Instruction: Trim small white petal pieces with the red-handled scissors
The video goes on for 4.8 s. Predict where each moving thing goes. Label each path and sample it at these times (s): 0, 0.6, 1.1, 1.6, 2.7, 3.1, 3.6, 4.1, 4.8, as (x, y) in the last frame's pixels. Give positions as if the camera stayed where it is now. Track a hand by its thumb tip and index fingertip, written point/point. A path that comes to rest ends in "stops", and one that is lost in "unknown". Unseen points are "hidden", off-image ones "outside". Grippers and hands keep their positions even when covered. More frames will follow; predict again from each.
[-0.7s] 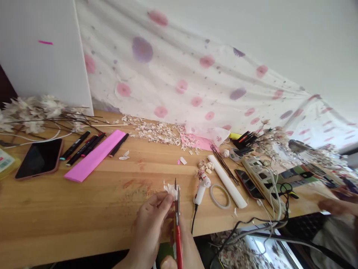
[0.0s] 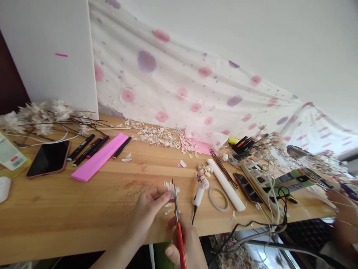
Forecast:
red and yellow handled scissors: (178, 219) (173, 221) (170, 218) hidden (176, 220) (198, 215) (191, 209) (176, 224) (174, 222)
small white petal piece: (172, 191) (163, 190) (158, 190) (158, 194) (158, 195) (175, 210) (177, 216) (163, 187) (165, 194)
left hand: (173, 191)/(173, 196) (165, 193)/(164, 197) (161, 192)/(159, 199) (158, 196)/(159, 201) (160, 197)/(160, 201) (174, 208)/(176, 217) (178, 213)/(174, 218) (165, 189)/(164, 194) (165, 195)/(164, 201)
right hand: (163, 254)/(168, 232) (163, 255)/(169, 239) (164, 256)/(168, 245) unknown

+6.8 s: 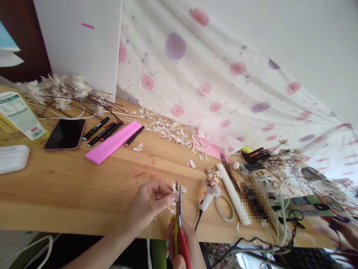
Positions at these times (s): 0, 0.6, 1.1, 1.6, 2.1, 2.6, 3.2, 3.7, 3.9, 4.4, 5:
red and yellow handled scissors: (180, 224) (178, 222) (180, 224) (180, 223) (181, 222) (181, 223) (180, 225) (178, 225) (178, 226) (183, 225) (184, 231)
small white petal piece: (175, 192) (171, 191) (173, 193) (175, 195) (171, 193) (174, 189) (177, 193) (173, 199) (172, 199) (174, 194) (182, 201)
left hand: (178, 196)/(173, 199) (172, 195)/(166, 196) (174, 194)/(170, 197) (176, 201)/(172, 203) (174, 197)/(167, 198) (177, 195)/(174, 192) (180, 200)/(175, 197) (176, 201)/(174, 199) (175, 200)/(172, 199) (177, 194)/(173, 192) (184, 201)/(184, 203)
right hand: outside/(168, 240) (174, 268)/(173, 245) outside/(168, 226) unknown

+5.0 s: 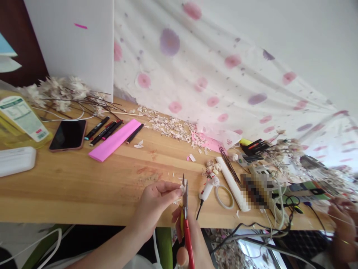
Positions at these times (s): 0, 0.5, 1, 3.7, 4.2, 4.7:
left hand: (184, 189)/(184, 192) (182, 190)/(181, 188) (183, 188)/(182, 188) (181, 191)/(178, 192) (181, 194)/(178, 197) (181, 193)/(178, 198)
right hand: (177, 266)/(171, 221) (172, 226)/(172, 222) (181, 267)/(173, 222) unknown

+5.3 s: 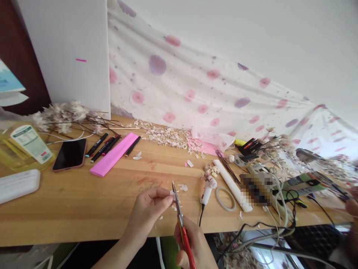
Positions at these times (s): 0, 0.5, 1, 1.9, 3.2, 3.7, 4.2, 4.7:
red and yellow handled scissors: (181, 220) (179, 224) (179, 222) (187, 215) (202, 209) (210, 218) (211, 216) (209, 214)
small white petal piece: (173, 196) (171, 199) (170, 199) (162, 193) hidden hidden hidden hidden
left hand: (173, 197)/(172, 200) (172, 199)/(170, 202) (171, 202)/(168, 206) (162, 192)/(160, 195) (134, 162)/(133, 162) (168, 199)/(166, 181) (171, 211)/(176, 173) (160, 212)/(171, 176)
right hand: (178, 263)/(180, 242) (182, 264)/(172, 241) (178, 266)/(175, 242) (212, 223)/(171, 239) (202, 211)/(190, 220) (208, 221)/(195, 227) (208, 220)/(196, 226) (206, 217)/(195, 222)

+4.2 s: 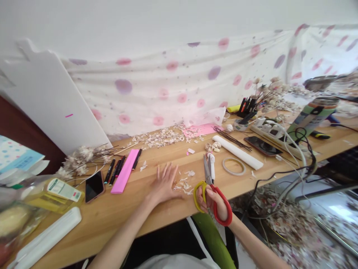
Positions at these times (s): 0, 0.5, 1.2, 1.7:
left hand: (185, 197)/(178, 165) (176, 202)/(175, 169) (181, 177)/(182, 165) (181, 161)/(182, 157)

